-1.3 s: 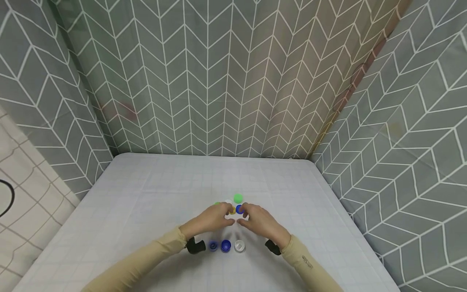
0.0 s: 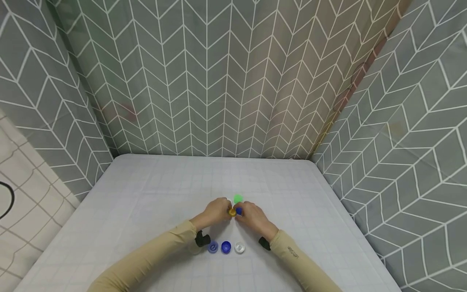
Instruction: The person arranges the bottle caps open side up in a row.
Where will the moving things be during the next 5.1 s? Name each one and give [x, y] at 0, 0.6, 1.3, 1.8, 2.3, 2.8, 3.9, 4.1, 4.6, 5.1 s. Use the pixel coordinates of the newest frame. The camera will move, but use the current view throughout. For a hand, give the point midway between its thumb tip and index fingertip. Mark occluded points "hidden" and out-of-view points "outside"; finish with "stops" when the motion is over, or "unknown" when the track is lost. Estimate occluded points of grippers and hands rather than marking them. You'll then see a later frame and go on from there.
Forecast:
yellow bottle cap: [233, 213] [233, 214] [235, 212] [236, 209] [237, 210] [237, 208] [236, 205] [238, 205] [245, 215] [252, 235]
left hand: [228, 217] [229, 218] [232, 218] [234, 214] [235, 214] [234, 212] [235, 209] [236, 210] [243, 220] [250, 240]
right hand: [233, 216] [233, 216] [235, 216] [236, 213] [236, 214] [236, 213] [236, 208] [237, 208] [244, 220] [252, 239]

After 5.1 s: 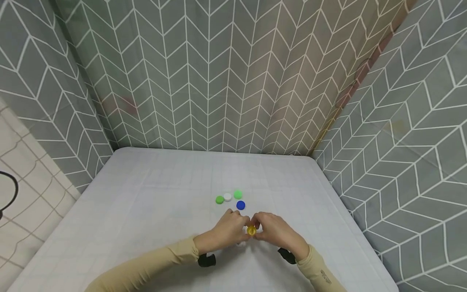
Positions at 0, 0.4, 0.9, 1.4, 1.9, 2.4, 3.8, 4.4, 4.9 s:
yellow bottle cap: [252, 230] [252, 239] stops
left hand: [249, 235] [248, 244] [248, 247] [250, 242] [237, 211] [233, 208] [238, 210] stops
right hand: [252, 234] [253, 243] [252, 245] [247, 238] [251, 211] [247, 206] [242, 209] stops

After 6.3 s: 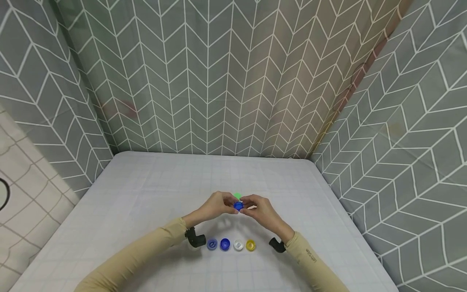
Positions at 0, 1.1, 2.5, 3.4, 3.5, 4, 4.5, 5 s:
blue bottle cap: [239, 206] [263, 233] [263, 245] stops
green bottle cap: hidden [219, 203] [219, 203] [219, 203] [219, 203] [217, 202] [220, 202] [229, 200]
left hand: [237, 210] [261, 240] [244, 237] [211, 204] [211, 205] [214, 208] [218, 207] [227, 204]
right hand: [239, 207] [263, 238] [243, 233] [222, 212] [221, 211] [219, 209] [220, 207] [229, 204]

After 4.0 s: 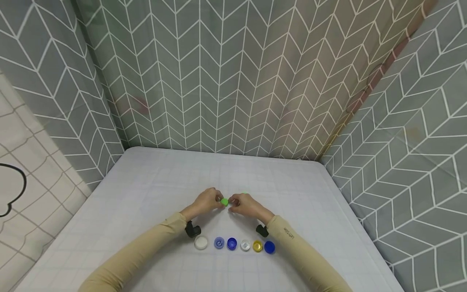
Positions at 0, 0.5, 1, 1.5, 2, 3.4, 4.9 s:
green bottle cap: [225, 201] [228, 201] [237, 199] [240, 203] [245, 197] [280, 221] [282, 243]
left hand: [222, 206] [226, 206] [235, 204] [237, 207] [241, 201] [277, 226] [280, 252]
right hand: [227, 208] [228, 206] [237, 203] [239, 206] [242, 200] [279, 226] [283, 247]

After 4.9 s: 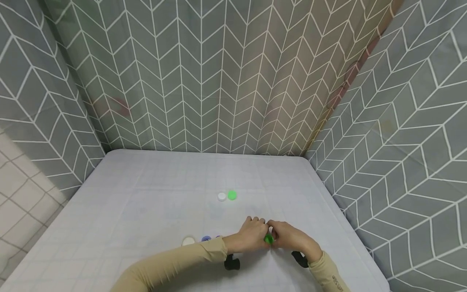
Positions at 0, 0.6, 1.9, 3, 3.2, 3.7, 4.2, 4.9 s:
left hand: [266, 247] [262, 244] [215, 201] [218, 203] [219, 204] [221, 204] [224, 204] [226, 202]
right hand: [269, 242] [258, 238] [223, 200] [221, 202] [222, 203] [223, 204] [225, 202] [228, 201]

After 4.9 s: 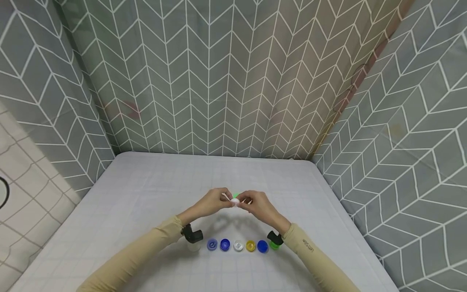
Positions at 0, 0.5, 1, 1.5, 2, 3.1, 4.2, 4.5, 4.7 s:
white bottle cap: [235, 201] [235, 201] [234, 202] [239, 204] [260, 208] [289, 240] [288, 243] stops
left hand: [232, 204] [231, 203] [232, 205] [237, 208] [257, 213] [286, 245] [281, 245] [267, 235] [251, 222]
right hand: [234, 204] [235, 203] [234, 203] [239, 208] [260, 212] [290, 246] [280, 240] [272, 226] [266, 219]

